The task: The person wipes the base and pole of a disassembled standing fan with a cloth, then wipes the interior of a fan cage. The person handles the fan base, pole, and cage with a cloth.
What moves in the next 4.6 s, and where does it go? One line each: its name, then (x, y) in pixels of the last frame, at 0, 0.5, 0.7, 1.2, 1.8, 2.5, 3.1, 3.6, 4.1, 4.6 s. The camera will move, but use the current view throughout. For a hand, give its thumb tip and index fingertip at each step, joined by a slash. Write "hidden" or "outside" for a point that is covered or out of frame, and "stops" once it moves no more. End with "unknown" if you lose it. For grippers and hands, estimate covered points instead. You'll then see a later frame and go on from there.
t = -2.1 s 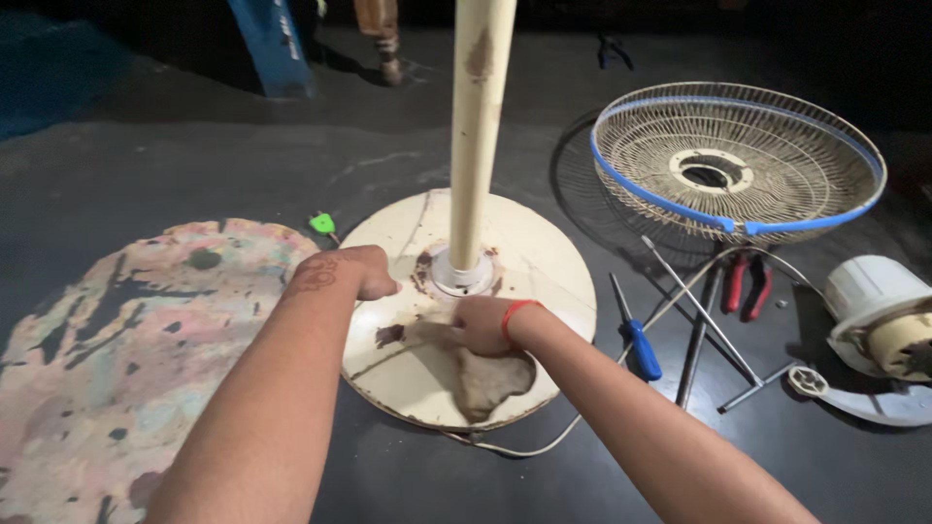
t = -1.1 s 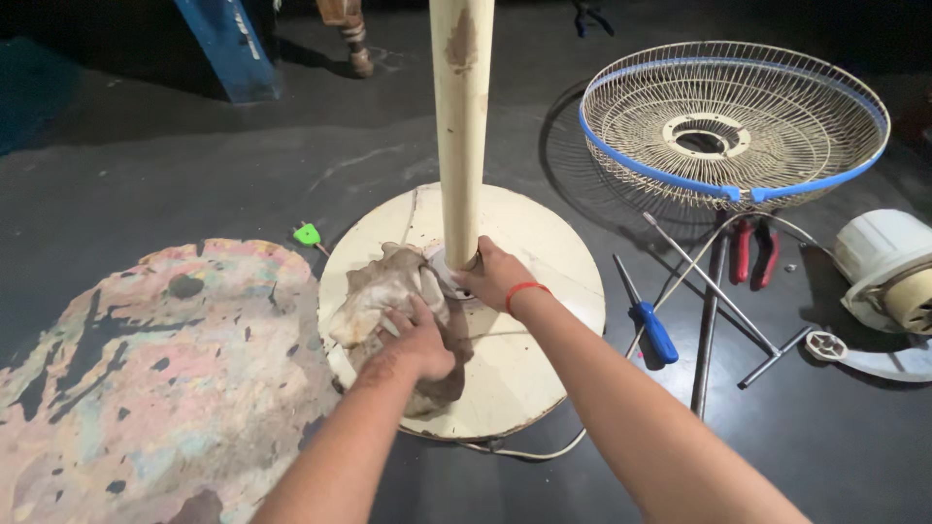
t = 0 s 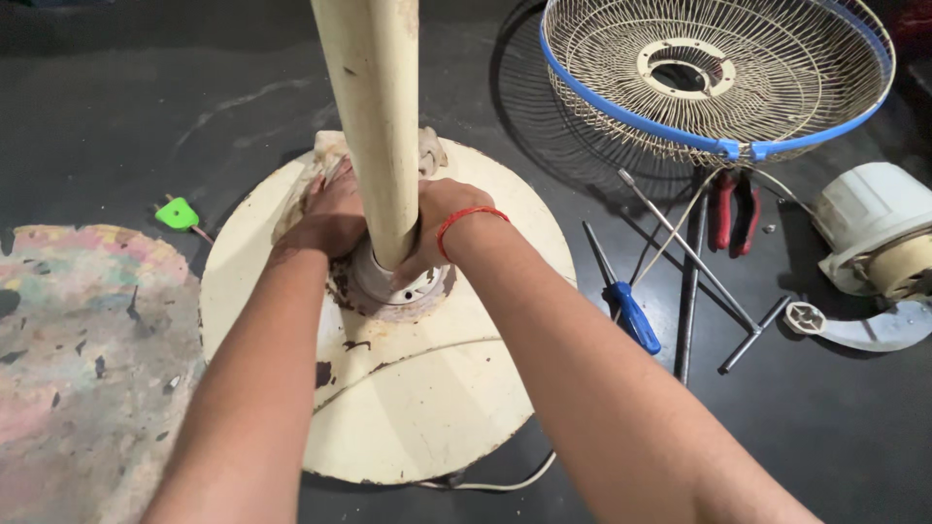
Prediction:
dirty beige cloth: (332, 175) (306, 172) (293, 173) (245, 218) (216, 333) (332, 399) (357, 412) (360, 403) (473, 302) (463, 220)
green power plug: (178, 214) (178, 214) (178, 214) (168, 228) (97, 286) stops
left hand: (384, 196)/(382, 162) (378, 166)/(356, 137) (334, 171)/(309, 138) (285, 245)/(241, 211) (244, 347)/(219, 337) (303, 351)/(292, 343) (373, 335)/(367, 337) (317, 314)/(325, 284) (406, 317)/(383, 294) (413, 295)/(390, 274)
right hand: (403, 294)/(408, 223) (407, 293)/(420, 234) (407, 295)/(421, 235) (406, 297)/(417, 226) (395, 311)/(414, 240) (397, 323)/(422, 261) (369, 350)/(346, 302) (399, 412)/(338, 380) (500, 320)/(482, 274) (455, 242)/(443, 196)

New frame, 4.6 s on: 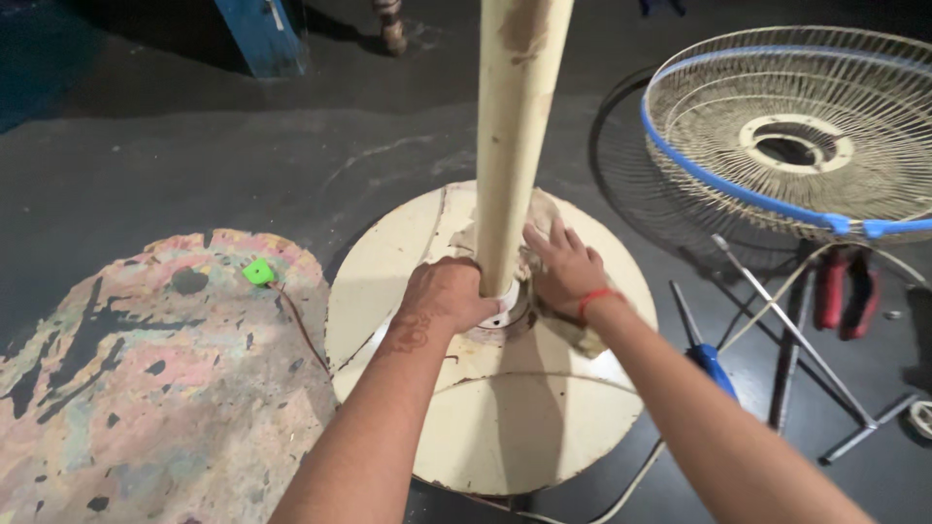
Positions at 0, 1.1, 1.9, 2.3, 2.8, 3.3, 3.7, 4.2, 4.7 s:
dirty beige cloth: (545, 255) (577, 236) (453, 439) (459, 450) (551, 410) (648, 263) (564, 294) (566, 263) (563, 210)
left hand: (499, 309)/(480, 290) (499, 305)/(474, 278) (427, 335)/(436, 314) (419, 351)/(419, 326) (411, 380)/(412, 356) (416, 361)/(419, 334) (436, 335)/(438, 314) (484, 345)/(443, 273) (483, 324)/(477, 273)
right hand: (535, 273)/(529, 232) (575, 252)/(587, 222) (425, 476)/(412, 411) (454, 488)/(416, 447) (570, 435)/(541, 406) (657, 290)/(672, 255) (537, 315)/(531, 278) (556, 282)/(552, 247) (523, 204)/(529, 180)

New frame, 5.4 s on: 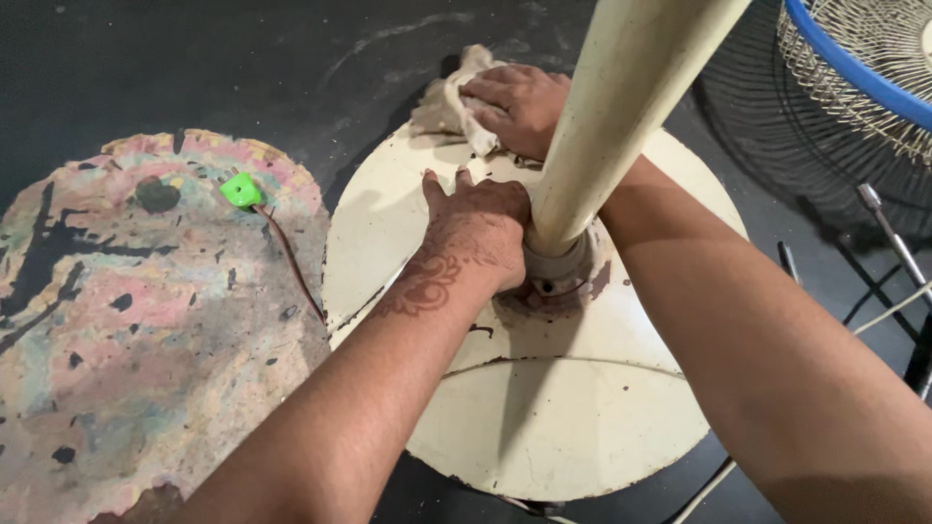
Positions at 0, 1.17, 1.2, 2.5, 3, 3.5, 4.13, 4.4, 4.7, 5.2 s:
dirty beige cloth: (466, 105) (681, 277) (680, 284) (504, 448) (725, 405) (429, 379) (459, 288) (446, 262) (455, 179) (483, 124)
left hand: (500, 253)/(506, 207) (484, 294)/(472, 228) (473, 291)/(468, 234) (461, 337)/(454, 292) (458, 340)/(443, 286) (351, 269)/(350, 244) (519, 324)/(452, 243) (537, 314)/(460, 219) (486, 249)/(489, 177) (554, 163)/(545, 122)
right hand: (481, 115)/(472, 83) (670, 316)/(683, 268) (667, 323)/(680, 275) (513, 503)/(467, 464) (748, 455)/(726, 426) (453, 412)/(437, 373) (555, 283)/(586, 196) (530, 258)/(564, 212) (529, 246)/(557, 194) (531, 235)/(555, 192)

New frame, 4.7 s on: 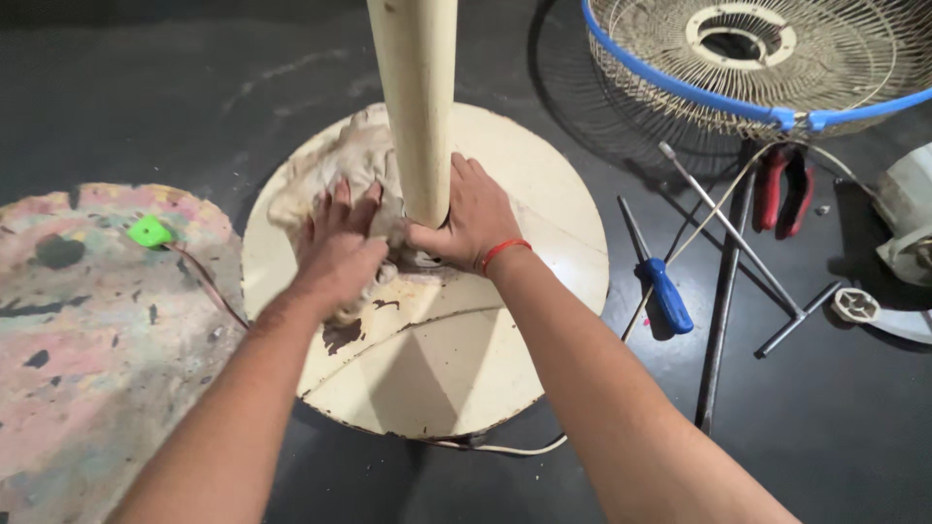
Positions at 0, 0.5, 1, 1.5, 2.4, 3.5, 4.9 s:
dirty beige cloth: (342, 189) (357, 138) (331, 128) (285, 181) (326, 360) (490, 292) (532, 314)
left hand: (383, 245)/(374, 183) (425, 160)/(413, 128) (379, 132)/(349, 106) (322, 204)/(284, 177) (374, 343)/(357, 332) (383, 332)/(394, 309) (381, 301)/(377, 271)
right hand: (408, 230)/(425, 183) (409, 221)/(425, 183) (406, 218)/(426, 171) (405, 224)/(429, 183) (458, 252)/(457, 233) (534, 327)/(517, 279) (585, 333)/(551, 305)

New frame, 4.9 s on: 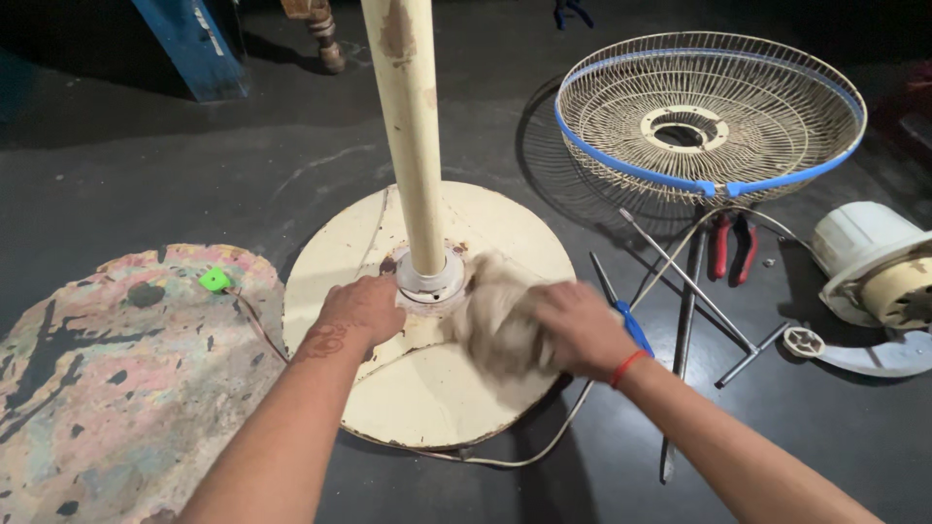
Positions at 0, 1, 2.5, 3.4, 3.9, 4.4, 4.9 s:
dirty beige cloth: (510, 320) (478, 191) (530, 218) (444, 348) (356, 316) (364, 302) (376, 213)
left hand: (394, 314)/(391, 295) (447, 284)/(424, 258) (446, 292)/(414, 261) (337, 321)/(351, 293) (321, 308)/(319, 291) (408, 300)/(361, 268) (392, 220)/(405, 194)
right hand: (552, 335)/(523, 312) (466, 204)/(447, 189) (540, 235)/(534, 219) (471, 382)/(431, 361) (386, 323)/(367, 315) (460, 241)/(456, 246) (451, 215)/(459, 218)

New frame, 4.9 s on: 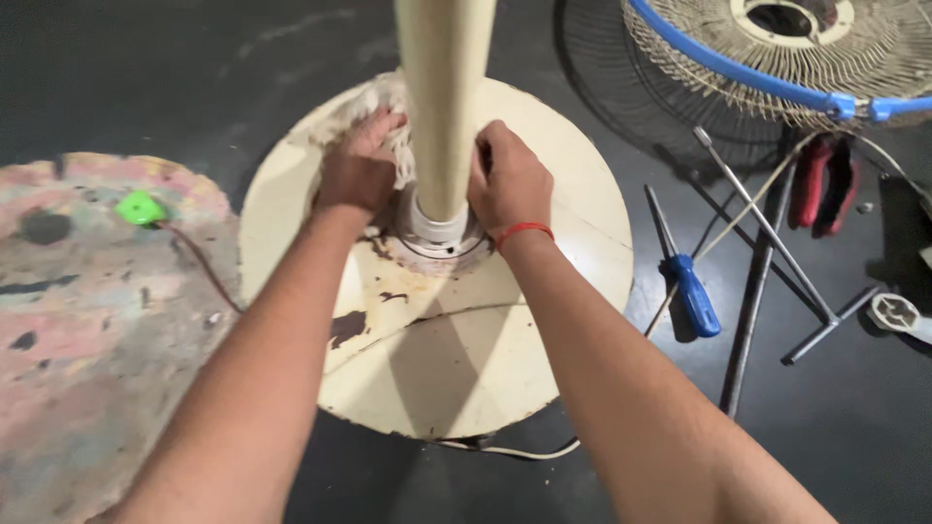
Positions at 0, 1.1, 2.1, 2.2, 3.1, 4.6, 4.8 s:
dirty beige cloth: (364, 131) (480, 85) (376, 133) (375, 126) (317, 149) (300, 222) (323, 206)
left hand: (387, 143)/(407, 105) (469, 85)/(468, 72) (421, 150)/(407, 114) (422, 151)/(423, 133) (344, 166)/(318, 133) (320, 280)/(300, 237) (347, 262)/(335, 211)

